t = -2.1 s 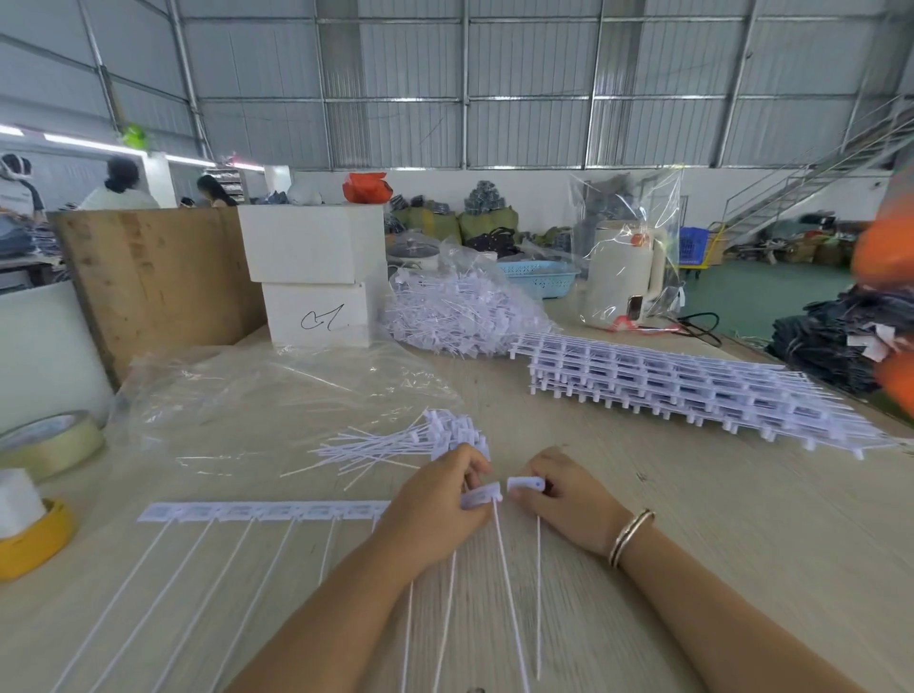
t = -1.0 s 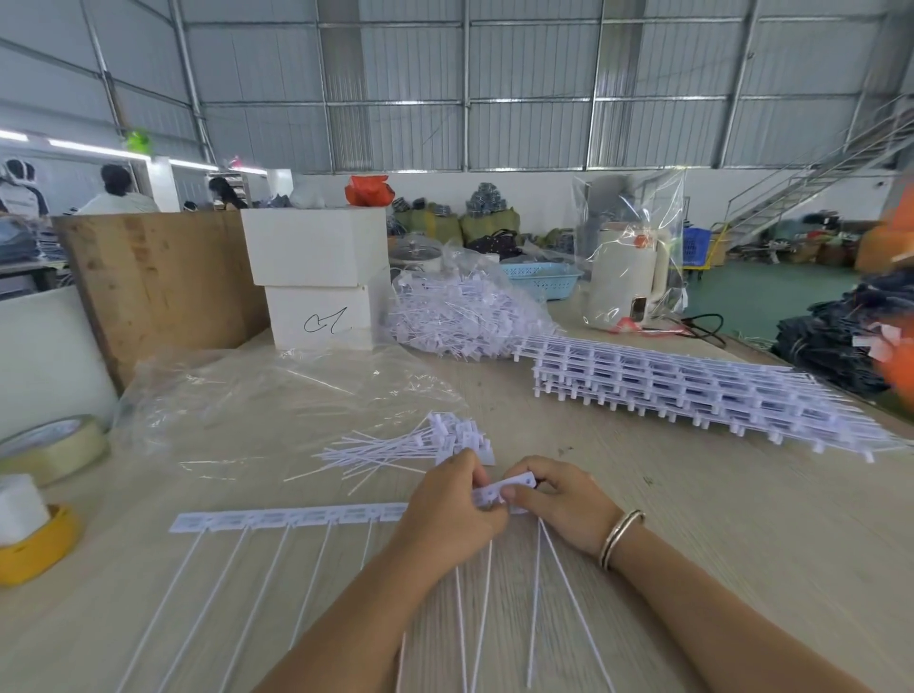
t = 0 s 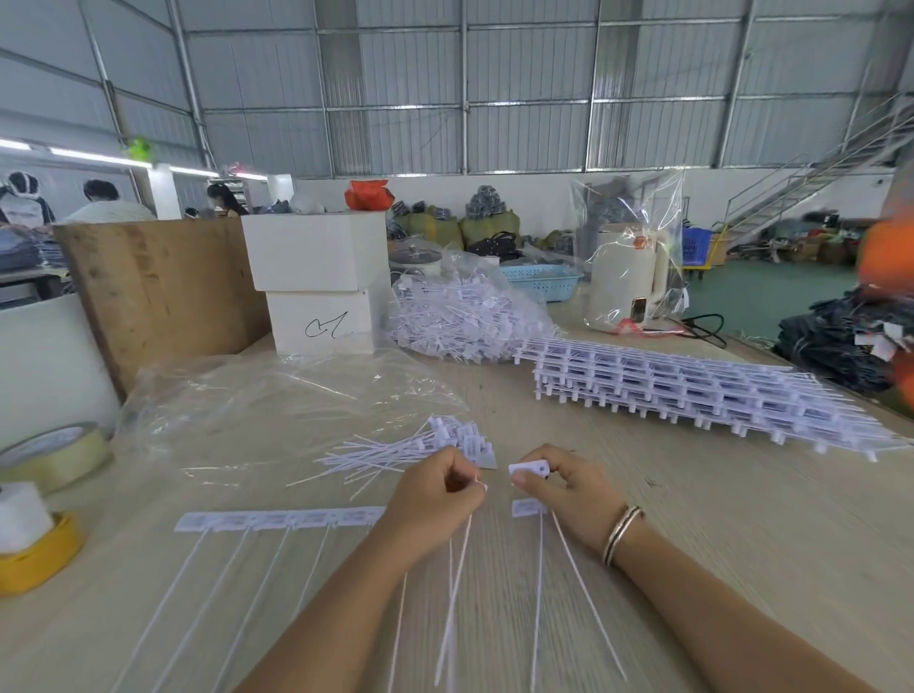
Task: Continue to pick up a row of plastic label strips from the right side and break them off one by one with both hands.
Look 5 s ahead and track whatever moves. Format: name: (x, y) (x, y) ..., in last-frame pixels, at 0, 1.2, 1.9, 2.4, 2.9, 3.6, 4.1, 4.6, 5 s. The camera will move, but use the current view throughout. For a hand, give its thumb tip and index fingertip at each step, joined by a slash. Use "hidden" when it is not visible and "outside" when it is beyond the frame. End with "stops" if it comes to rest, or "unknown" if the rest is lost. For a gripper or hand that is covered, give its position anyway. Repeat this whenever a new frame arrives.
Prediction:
row of white plastic label strips: (336, 517) (366, 512) (370, 506) (374, 514) (374, 511) (378, 506) (385, 500) (387, 502) (401, 502)
single white plastic label: (528, 470) (525, 512) (525, 512) (525, 512) (525, 512) (525, 512) hidden hidden hidden
left hand: (480, 484)/(477, 483) (499, 523)/(505, 480) (497, 497)/(481, 486) (486, 498)/(492, 483) (489, 487)/(506, 476) (494, 473)/(508, 475) (507, 485)/(504, 451) (496, 487)/(494, 469) (496, 486)/(498, 479)
right hand: (512, 472)/(515, 479) (508, 471)/(513, 494) (494, 484)/(499, 499) (497, 487)/(510, 504) (502, 479)/(499, 488) (541, 452)/(539, 465) (509, 463)/(500, 481) (499, 478)/(512, 499) (502, 487)/(512, 491)

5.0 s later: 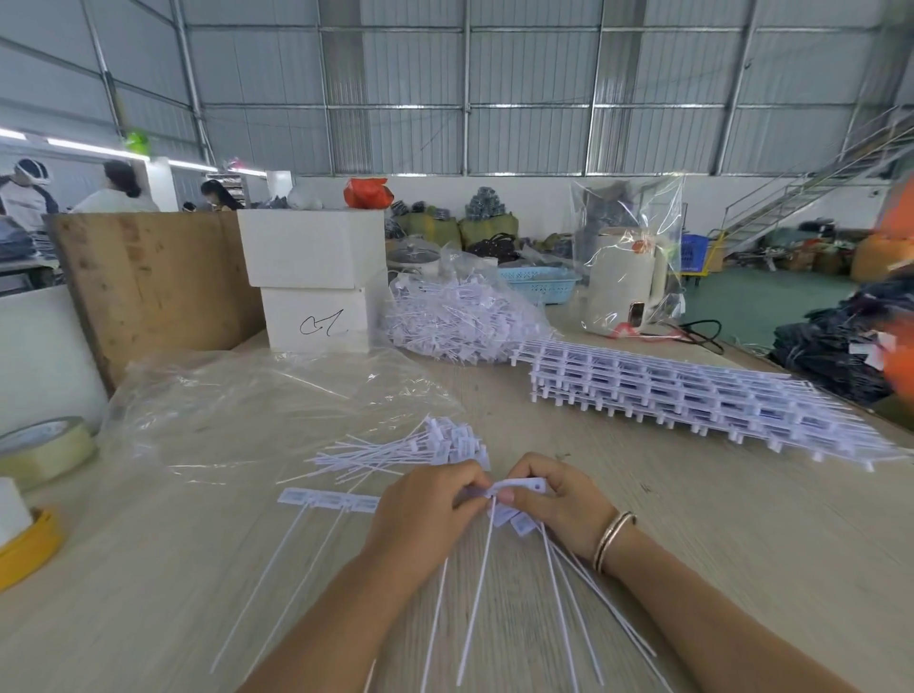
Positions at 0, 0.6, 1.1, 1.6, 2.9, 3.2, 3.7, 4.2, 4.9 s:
row of white plastic label strips: (393, 504) (368, 503) (379, 501) (409, 495) (398, 501) (384, 504) (454, 482) (445, 490) (450, 490)
single white plastic label: (523, 486) (541, 467) (521, 499) hidden hidden hidden hidden hidden hidden
single white plastic label: hidden hidden hidden hidden (553, 461) (528, 488) hidden hidden hidden
left hand: (489, 490)/(492, 482) (484, 485)/(482, 487) (469, 487)/(483, 470) (474, 498)/(489, 456) (493, 486)/(490, 483) (473, 490)/(479, 449) (482, 491)/(496, 440) (485, 482)/(491, 469) (488, 486)/(494, 471)
right hand: (496, 491)/(505, 495) (529, 455)/(520, 465) (519, 451)/(515, 456) (517, 467)/(517, 483) (534, 456)/(528, 473) (504, 485)/(508, 470) (515, 468)/(511, 482) (497, 488)/(499, 495) (500, 478)/(494, 484)

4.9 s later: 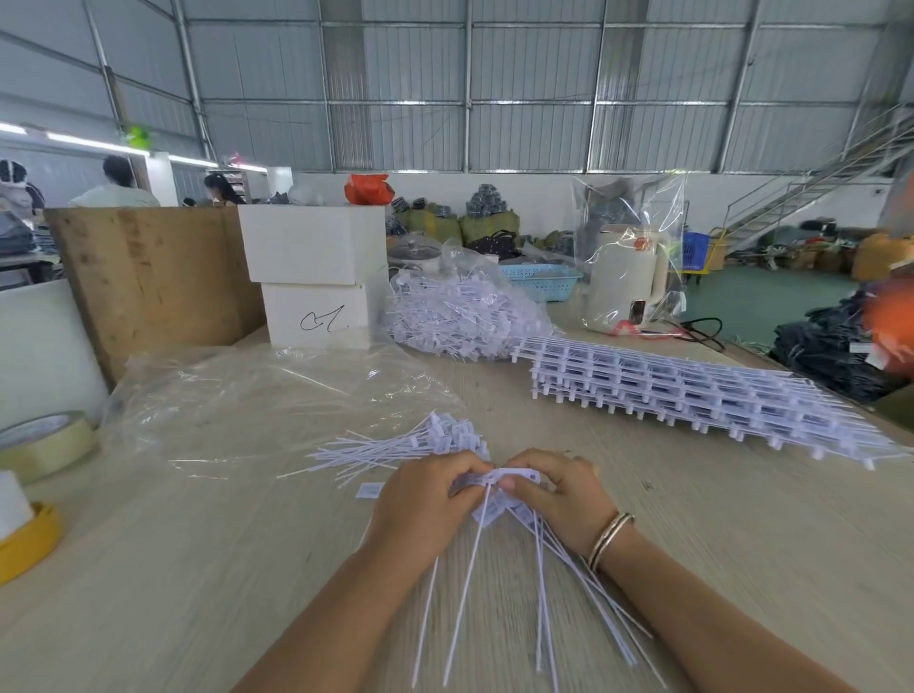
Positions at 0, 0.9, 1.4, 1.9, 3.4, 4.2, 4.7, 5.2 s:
row of white plastic label strips: (450, 486) (412, 487) (441, 473) (466, 484) (465, 475) (478, 484) (474, 482) (444, 480)
left hand: (488, 482)/(495, 467) (458, 489)/(481, 471) (483, 483)/(495, 436) (482, 485)/(481, 473) (447, 490)/(484, 454) (487, 483)/(494, 475) (500, 475)/(507, 491) (478, 462)/(480, 451)
right hand: (500, 474)/(494, 480) (507, 476)/(512, 471) (483, 471)/(492, 485) (498, 481)/(494, 485) (511, 465)/(505, 479) (501, 482)/(506, 493) (518, 464)/(511, 467) (505, 484)/(511, 481)

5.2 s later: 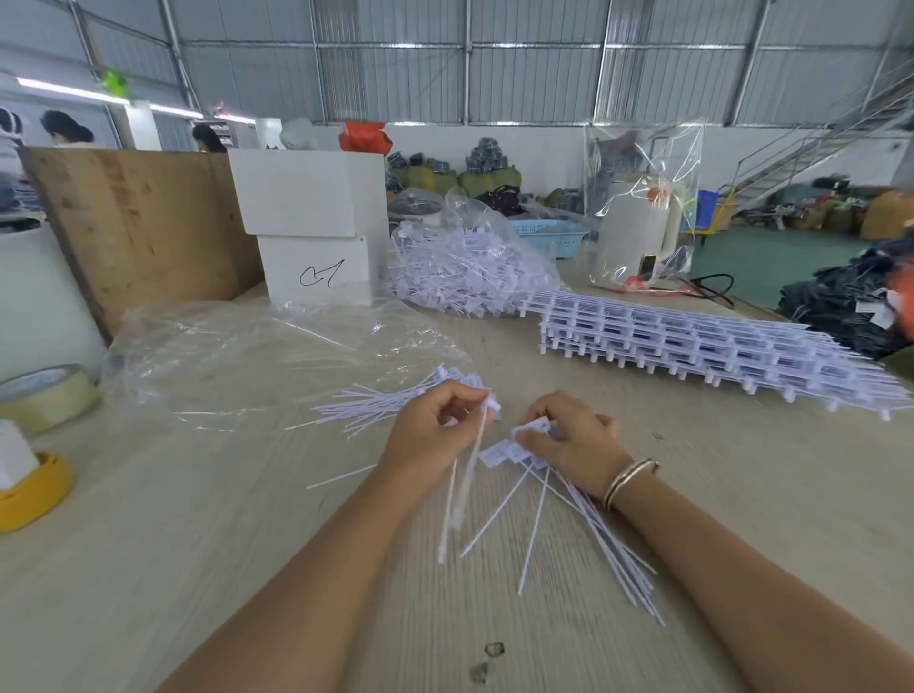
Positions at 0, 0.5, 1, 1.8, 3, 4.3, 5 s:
row of white plastic label strips: (457, 429) (500, 425) (507, 432) (516, 431) (488, 437) hidden hidden
pile of loose white plastic labels: (411, 396) (411, 396) (411, 396) (411, 396) (411, 396) (416, 417) (422, 395)
left hand: (491, 411)/(494, 400) (515, 432)/(518, 394) (501, 431)/(513, 418) (509, 416)/(520, 429) (486, 437)/(461, 465) (446, 456)/(416, 373) (529, 449)/(519, 379)
right hand: (517, 434)/(522, 431) (507, 424)/(506, 441) (521, 419)/(521, 432) (521, 425)/(519, 432) (580, 431)/(605, 467) (587, 428)/(547, 430) (571, 431)/(538, 436)

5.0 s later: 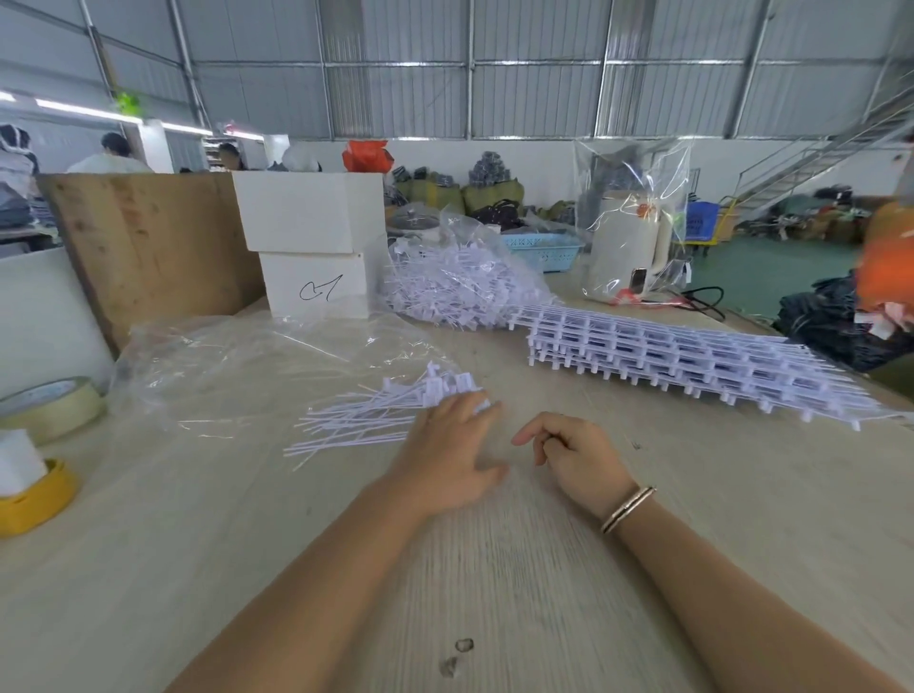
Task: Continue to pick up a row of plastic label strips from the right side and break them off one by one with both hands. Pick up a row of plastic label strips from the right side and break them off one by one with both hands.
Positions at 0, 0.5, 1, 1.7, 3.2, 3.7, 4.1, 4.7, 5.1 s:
row of white plastic label strips: hidden (674, 333) (673, 331) (641, 358) (398, 455) (385, 456) (364, 463) (384, 465) (353, 460)
single white plastic label: hidden hidden hidden hidden hidden hidden hidden (536, 438) (529, 458)
left hand: (508, 458)/(501, 390) (530, 470)/(542, 450) (532, 466)/(550, 447) (537, 361)/(553, 380) (461, 433)/(482, 449) (514, 458)/(516, 439) (505, 450)/(504, 435) (511, 444)/(510, 450) (507, 461)/(507, 447)
right hand: (549, 440)/(516, 445) (576, 366)/(565, 360) (588, 349)/(585, 343) (558, 350)/(555, 351) (517, 415)/(508, 423) (528, 449)/(511, 433) (510, 457)/(518, 472) (518, 441)/(512, 448) (513, 467)/(511, 460)

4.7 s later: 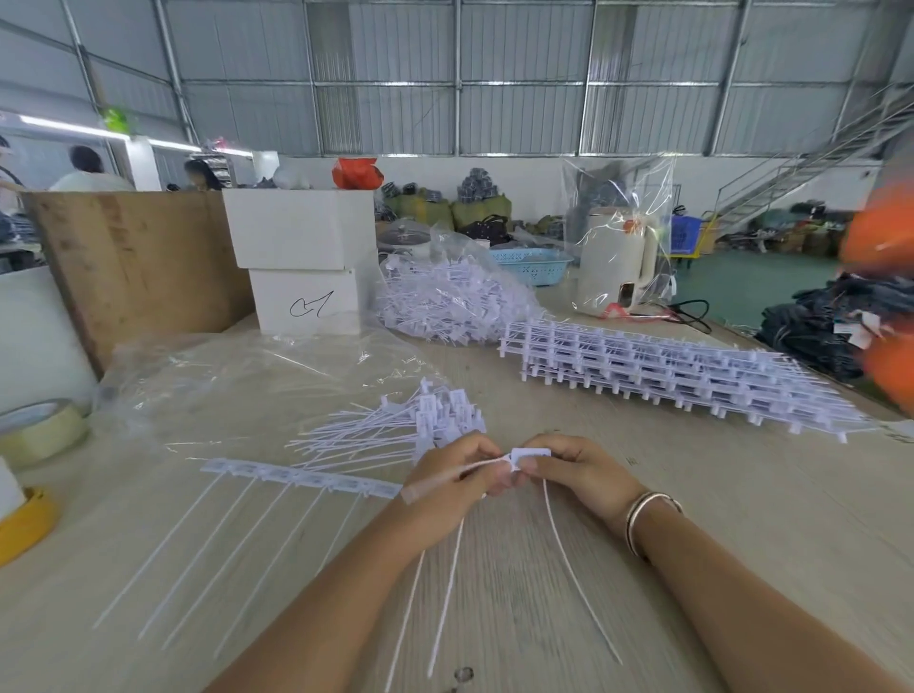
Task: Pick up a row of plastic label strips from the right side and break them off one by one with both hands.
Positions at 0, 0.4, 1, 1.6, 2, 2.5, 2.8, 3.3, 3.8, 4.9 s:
row of white plastic label strips: (378, 487) (347, 483) (364, 476) (362, 488) (367, 479) (336, 485) (355, 481) (362, 483) (372, 491) (386, 471)
single white plastic label: (531, 456) (524, 476) (521, 490) (521, 490) (521, 490) (521, 490) hidden hidden hidden hidden
single white plastic label: hidden hidden hidden (513, 459) (547, 429) (519, 486) hidden hidden hidden hidden
left hand: (507, 463)/(506, 469) (503, 480)/(502, 466) (469, 485)/(486, 451) (495, 473)/(489, 477) (505, 460)/(497, 458) (469, 464)/(474, 458) (490, 475)/(493, 438) (478, 469)/(479, 463) (503, 465)/(499, 465) (473, 476)/(489, 450)
right hand: (514, 459)/(508, 467) (509, 486)/(506, 478) (505, 455)/(503, 469) (494, 466)/(489, 469) (532, 433)/(525, 441) (505, 460)/(489, 454) (480, 466)/(483, 481) (482, 466)/(486, 481) (500, 456)/(499, 467) (500, 458)/(499, 472)

